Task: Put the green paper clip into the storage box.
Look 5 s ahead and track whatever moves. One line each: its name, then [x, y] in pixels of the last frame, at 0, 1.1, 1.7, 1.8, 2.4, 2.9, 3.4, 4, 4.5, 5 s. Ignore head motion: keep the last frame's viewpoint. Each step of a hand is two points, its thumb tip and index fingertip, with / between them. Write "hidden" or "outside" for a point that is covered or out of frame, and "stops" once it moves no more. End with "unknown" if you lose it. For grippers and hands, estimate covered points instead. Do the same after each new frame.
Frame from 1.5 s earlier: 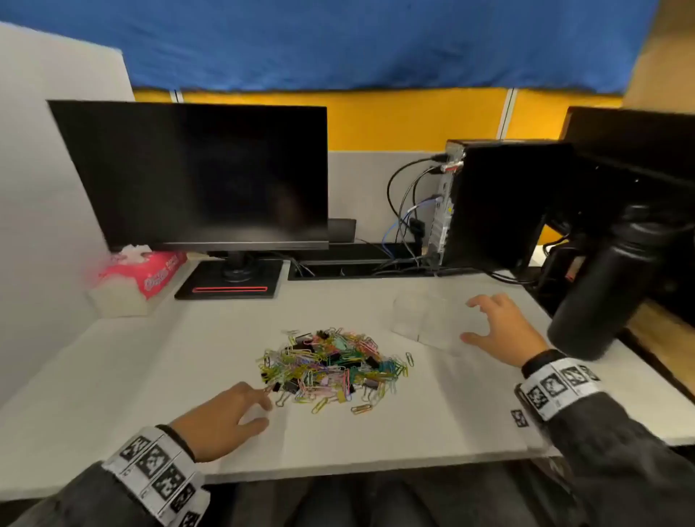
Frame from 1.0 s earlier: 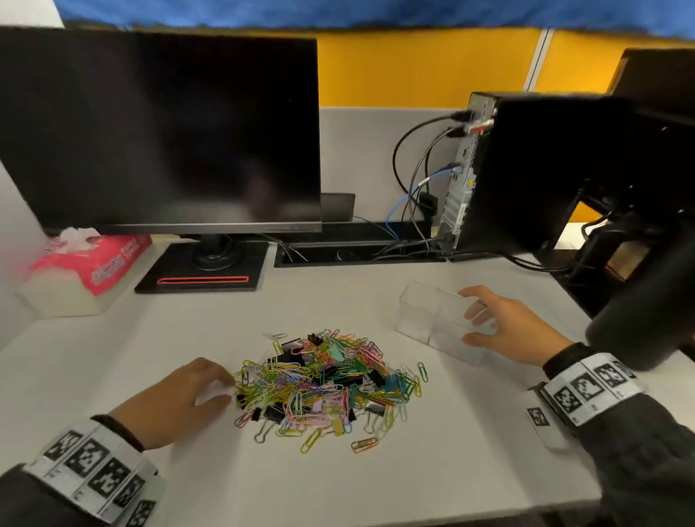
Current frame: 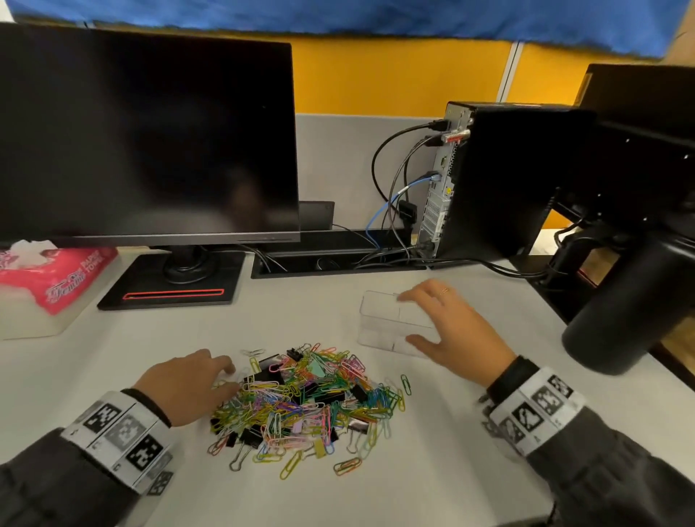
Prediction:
few green paper clips: hidden [414, 316] [420, 344] [420, 344] [420, 344] hidden hidden hidden hidden hidden
bunch of green paper clips: hidden hidden [398, 400] [398, 400] [396, 391] [413, 329] hidden hidden hidden hidden
left hand: [244, 379]/[238, 366] [348, 307]/[350, 308] [397, 429]/[397, 373] [401, 423]/[402, 371] [385, 387]/[388, 383] [400, 315]/[407, 315] [413, 408]/[397, 378] [377, 452]/[379, 406] [357, 384]/[360, 358] [359, 394]/[361, 383]
right hand: [405, 337]/[397, 299] [415, 311]/[414, 308] [421, 336]/[418, 325] [425, 339]/[418, 325] [434, 355]/[437, 326] [420, 357]/[428, 327] [420, 354]/[431, 320] [425, 351]/[433, 321] [421, 349]/[444, 340] [370, 414]/[356, 375]

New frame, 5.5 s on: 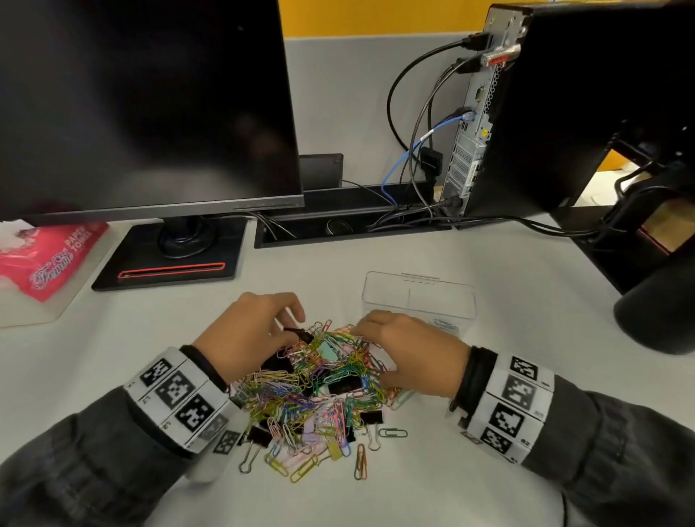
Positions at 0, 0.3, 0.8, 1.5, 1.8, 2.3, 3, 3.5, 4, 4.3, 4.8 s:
bunch of green and yellow paper clips: hidden hidden hidden hidden hidden [369, 362] [393, 293] [438, 308] hidden hidden hidden
left hand: [301, 335]/[304, 323] [296, 352]/[302, 343] [310, 344]/[313, 331] [382, 402]/[379, 346] [376, 387]/[382, 352] [381, 366]/[382, 359] [401, 285]/[402, 280] [443, 308]/[450, 300] [398, 327]/[402, 322] [416, 388]/[392, 336] [408, 377]/[411, 367]
right hand: [379, 379]/[349, 331] [358, 369]/[335, 342] [399, 318]/[398, 307] [415, 366]/[420, 335] [413, 408]/[400, 356] [412, 373]/[407, 369] [446, 277]/[450, 254] [451, 329]/[446, 279] [452, 332]/[454, 294] stops

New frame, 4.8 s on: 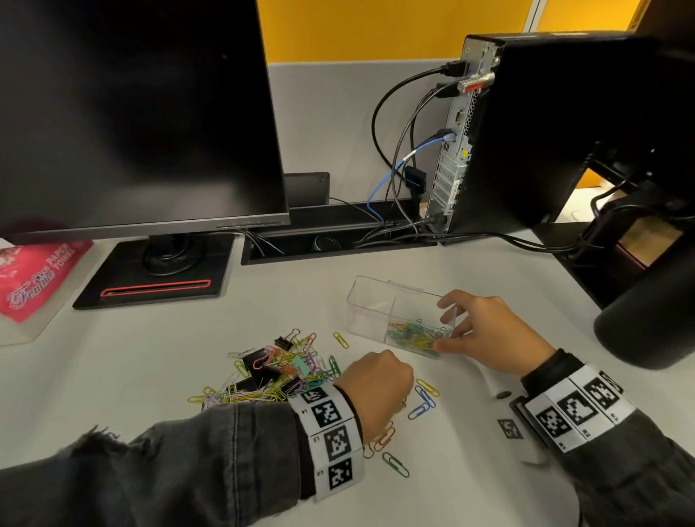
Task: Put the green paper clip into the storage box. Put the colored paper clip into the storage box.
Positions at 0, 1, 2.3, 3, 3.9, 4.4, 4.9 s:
clear plastic storage box: [401, 316] [410, 325] [413, 327] [399, 317] stops
pink paper clips: hidden hidden hidden hidden hidden [370, 339] [394, 338]
small yellow binder clip: hidden hidden hidden hidden [299, 498] [299, 498] [332, 453]
left hand: [391, 396]/[395, 385] [423, 299]/[429, 296] [405, 327]/[426, 307] [373, 315]/[376, 317] [285, 373]/[288, 358] outside/[337, 439] [317, 451]/[332, 437]
right hand: [431, 347]/[435, 309] [431, 345]/[433, 308] [433, 344]/[431, 305] [437, 337]/[442, 275] [332, 406]/[345, 403] [368, 343]/[354, 334] [399, 349]/[390, 330]

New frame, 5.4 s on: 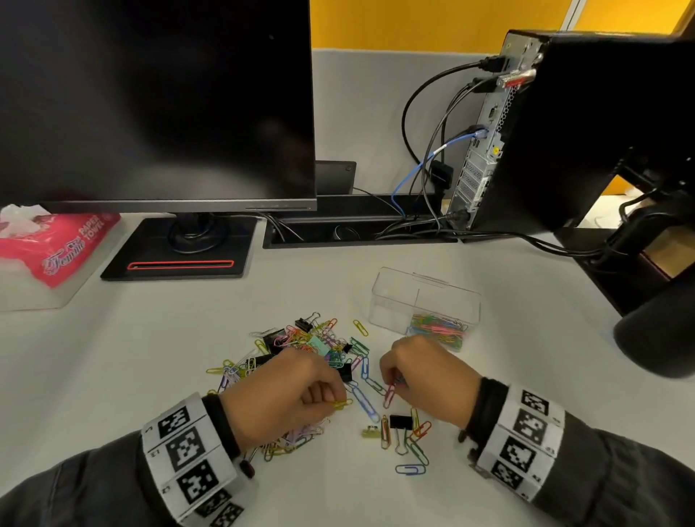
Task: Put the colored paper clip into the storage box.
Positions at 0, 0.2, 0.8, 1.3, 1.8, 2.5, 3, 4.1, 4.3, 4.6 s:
bunch of yellow and pink paper clips: [341, 404] [341, 385] [393, 304] hidden hidden hidden hidden hidden hidden hidden
black binder clip: [401, 424] [401, 424] [401, 424] [401, 424] [401, 424] [401, 401] hidden [435, 360] stops
small yellow binder clip: [370, 432] [370, 432] [370, 432] [370, 432] [370, 432] [370, 432] [370, 432] [434, 350] stops
left hand: [338, 404]/[349, 398] [338, 389]/[347, 382] [396, 308]/[400, 296] [445, 303]/[460, 288] [384, 297]/[394, 294] [300, 400]/[290, 379] [289, 420]/[289, 406] [324, 403]/[319, 398] [365, 358]/[362, 338] [390, 344]/[375, 319]
right hand: [401, 378]/[385, 381] [400, 369]/[392, 367] [456, 274]/[450, 269] [482, 276]/[479, 276] [452, 359]/[450, 351] [407, 407]/[406, 392] [428, 353]/[435, 356] [433, 336]/[432, 337] [375, 376]/[377, 333] [386, 352]/[395, 344]

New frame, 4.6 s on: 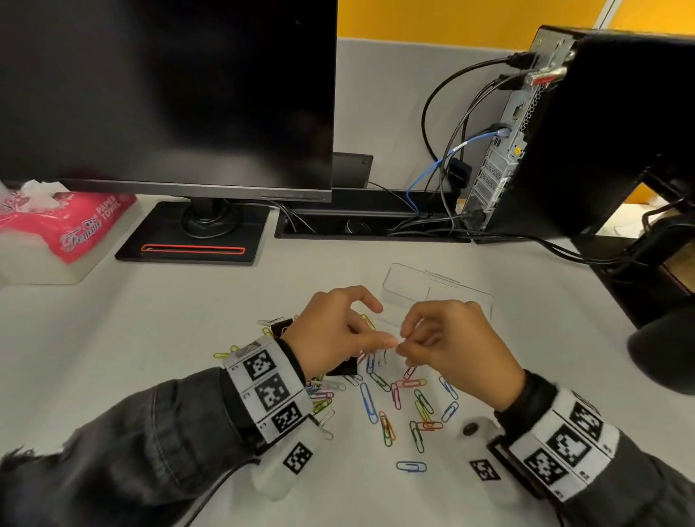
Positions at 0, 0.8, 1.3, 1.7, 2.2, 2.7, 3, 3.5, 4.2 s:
small purple binder clip: hidden hidden [375, 421] hidden hidden hidden [462, 380] stops
large black binder clip: [341, 369] [340, 373] [339, 372] [343, 377] [335, 355] [404, 329] [468, 347] [481, 372] [476, 374]
left hand: [399, 341]/[384, 314] [347, 374]/[353, 354] [348, 376]/[357, 356] [356, 385]/[355, 363] [347, 346]/[347, 341] [404, 328]/[400, 320] [422, 354]/[422, 341] [429, 400]/[446, 380] [369, 396]/[376, 366]
right hand: [394, 349]/[403, 340] [366, 392]/[367, 395] [368, 419]/[356, 395] [388, 402]/[384, 382] [445, 358]/[441, 343] [389, 355]/[404, 338] [466, 368]/[460, 360] [480, 376]/[478, 359] [406, 456]/[408, 391]

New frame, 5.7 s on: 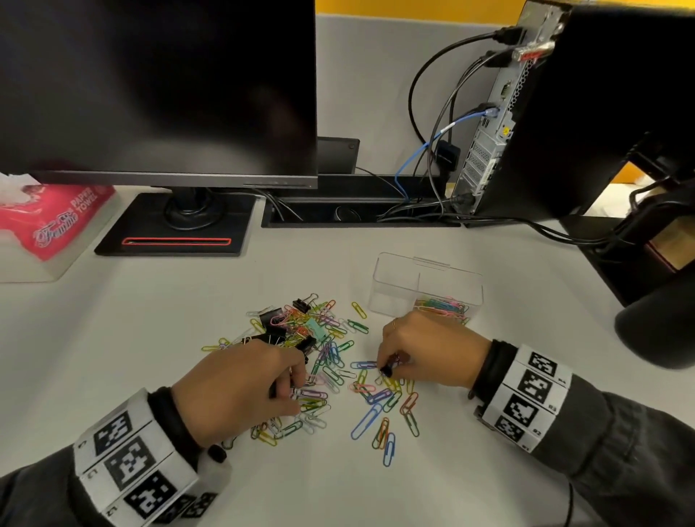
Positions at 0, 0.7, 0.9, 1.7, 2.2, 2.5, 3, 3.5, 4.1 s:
small black binder clip: [388, 369] hidden hidden [432, 374] [432, 374] [432, 374] hidden hidden hidden
chain of colored paper clips: hidden hidden hidden [379, 339] [447, 258] [442, 287] hidden hidden hidden
left hand: [309, 402]/[306, 384] [271, 402]/[271, 368] [270, 407]/[265, 372] [273, 392]/[268, 368] [281, 385]/[273, 370] [283, 383]/[276, 370] [284, 382]/[278, 369] stops
right hand: [388, 370]/[374, 367] [301, 412]/[306, 373] [298, 409]/[302, 378] [382, 349]/[373, 333] [452, 258]/[448, 237] [449, 286]/[435, 277] [353, 411]/[346, 315] [400, 444]/[355, 343] [370, 379]/[362, 380]

